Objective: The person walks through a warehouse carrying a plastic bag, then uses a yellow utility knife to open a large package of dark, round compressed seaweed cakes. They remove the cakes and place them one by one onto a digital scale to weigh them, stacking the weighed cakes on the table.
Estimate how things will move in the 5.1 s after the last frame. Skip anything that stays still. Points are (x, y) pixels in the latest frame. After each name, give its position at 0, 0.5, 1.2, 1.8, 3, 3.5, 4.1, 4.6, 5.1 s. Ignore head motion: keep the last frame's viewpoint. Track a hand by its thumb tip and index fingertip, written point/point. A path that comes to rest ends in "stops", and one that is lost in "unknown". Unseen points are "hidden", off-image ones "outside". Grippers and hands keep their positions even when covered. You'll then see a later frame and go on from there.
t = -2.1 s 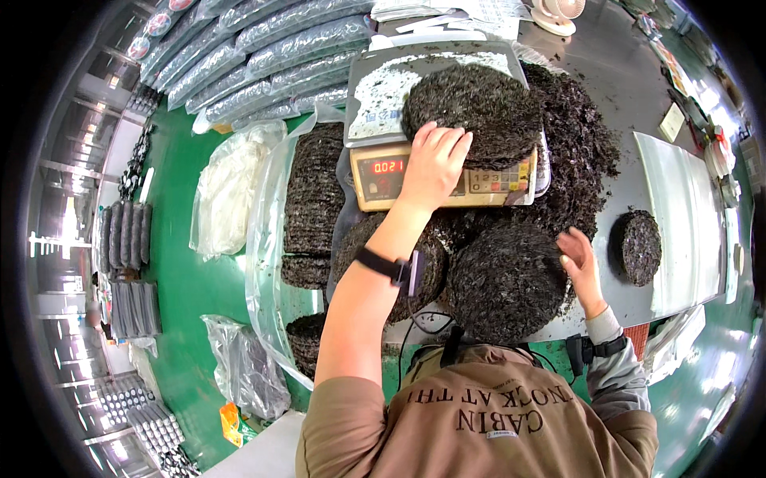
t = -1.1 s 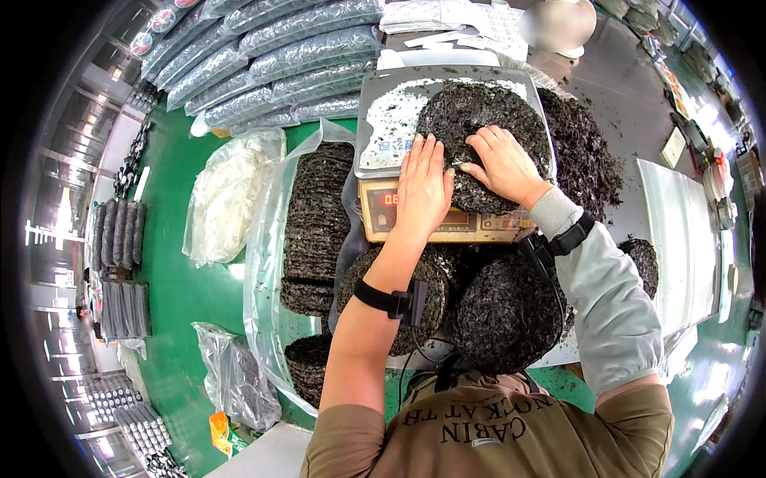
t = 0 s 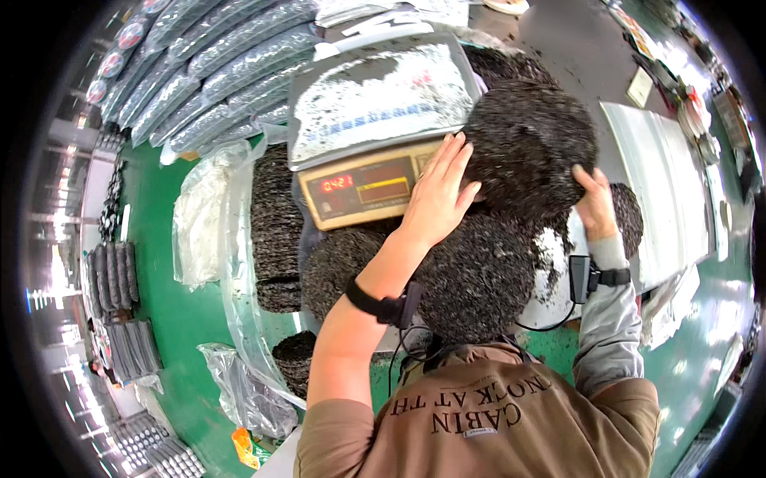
round dark seaweed cake: (530, 146) (609, 217) stops
round dark seaweed cake: (475, 277) (475, 276) (451, 131) (428, 119) stops
round dark seaweed cake: (347, 272) (347, 272) (350, 285) (306, 262) (471, 282) (471, 280) (469, 280) (505, 211) hidden
round dark seaweed cake: hidden hidden hidden (352, 295) (352, 295) (348, 280) (277, 274) (418, 272) (371, 175)
left hand: (474, 184)/(470, 146) (461, 335)/(479, 304) (380, 320)/(370, 294) (284, 306)/(268, 293) (377, 330)/(375, 297) (333, 314)/(334, 292) (270, 324)/(257, 313) (342, 291)/(352, 266) (298, 219)/(279, 192)
right hand: (579, 166)/(578, 158) (539, 265)/(541, 232) (528, 181)/(518, 168) (525, 190)/(509, 186) (499, 340)/(477, 313) (502, 338)/(480, 313) (512, 323)/(493, 308) (572, 240)/(552, 225) (493, 136)/(481, 138)

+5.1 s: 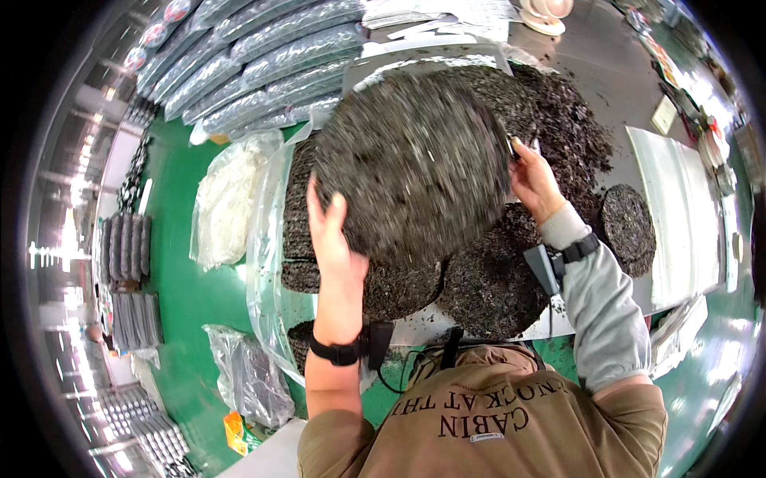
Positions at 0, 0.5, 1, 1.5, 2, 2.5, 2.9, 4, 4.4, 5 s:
round dark seaweed cake: (497, 102) (637, 226) (638, 229) (638, 229) (638, 229) (638, 229) (638, 229) hidden hidden hidden
round dark seaweed cake: (410, 167) (454, 98) (454, 98) (454, 98) (454, 98) (454, 98) (480, 110) (642, 222) stops
round dark seaweed cake: (395, 281) (395, 281) (395, 281) (375, 256) (494, 291) (485, 277) (369, 120) (446, 98) stops
round dark seaweed cake: hidden hidden hidden hidden hidden hidden (489, 285) (498, 277) (491, 237) (530, 243)
left hand: (346, 193)/(327, 170) (403, 275)/(389, 235) (400, 315)/(401, 286) (339, 283)/(332, 262) (458, 288)/(449, 269) (445, 266)/(434, 241) (311, 152)/(309, 143) (470, 317)/(489, 300) (435, 248)/(439, 232) (406, 302)/(402, 276)
right hand: (524, 142)/(513, 144) (655, 252)/(652, 253) (530, 276)/(538, 245) (540, 288)/(549, 258) (535, 299)/(541, 267) (557, 246)/(558, 218) (517, 146)/(508, 134) (549, 258)/(547, 241) (564, 235)/(556, 214) (573, 249)/(570, 234)

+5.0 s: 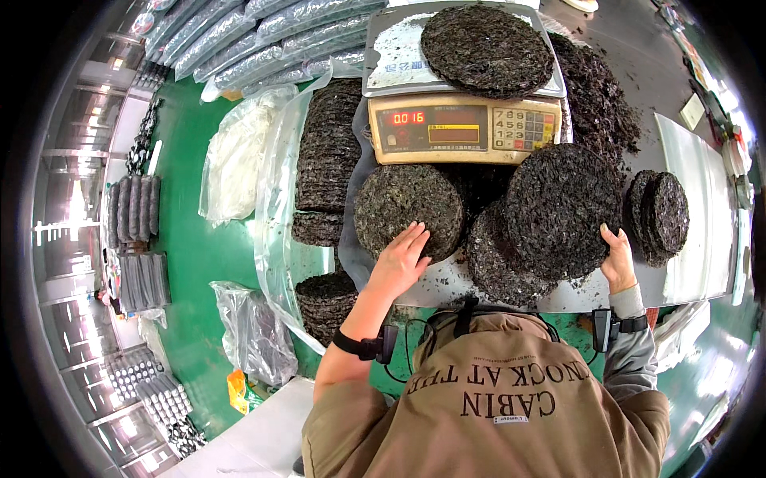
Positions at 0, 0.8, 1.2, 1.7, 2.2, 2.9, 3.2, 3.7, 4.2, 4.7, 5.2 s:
round dark seaweed cake: (486, 50) (486, 50) (486, 50) (582, 90) (679, 211) (679, 211) (679, 211) (679, 211) hidden hidden hidden
round dark seaweed cake: (563, 212) (522, 243) (521, 240) hidden hidden hidden hidden hidden hidden hidden hidden
round dark seaweed cake: (408, 213) (495, 190) (479, 196) (473, 30) (499, 47) (499, 47) (503, 45) (702, 162) (693, 214) (688, 214) (680, 261)
left hand: (427, 259)/(425, 231) (436, 249)/(442, 220) (416, 243)/(414, 213) (465, 104)/(461, 59) (491, 297)/(520, 268) (516, 245)/(531, 205) (498, 102)/(506, 59) (645, 171)/(661, 148) (652, 191)/(641, 169) (631, 204)/(612, 196) (481, 405)/(482, 391)
right hand: (602, 226)/(600, 211) (561, 227)/(555, 217) (546, 171)/(550, 138) (619, 150)/(605, 122) (608, 234)/(618, 208) (572, 232)/(570, 212) (582, 220)/(581, 202) (687, 260)/(687, 255) (687, 242)/(675, 238) (686, 235)/(673, 229) (576, 348)/(570, 343)

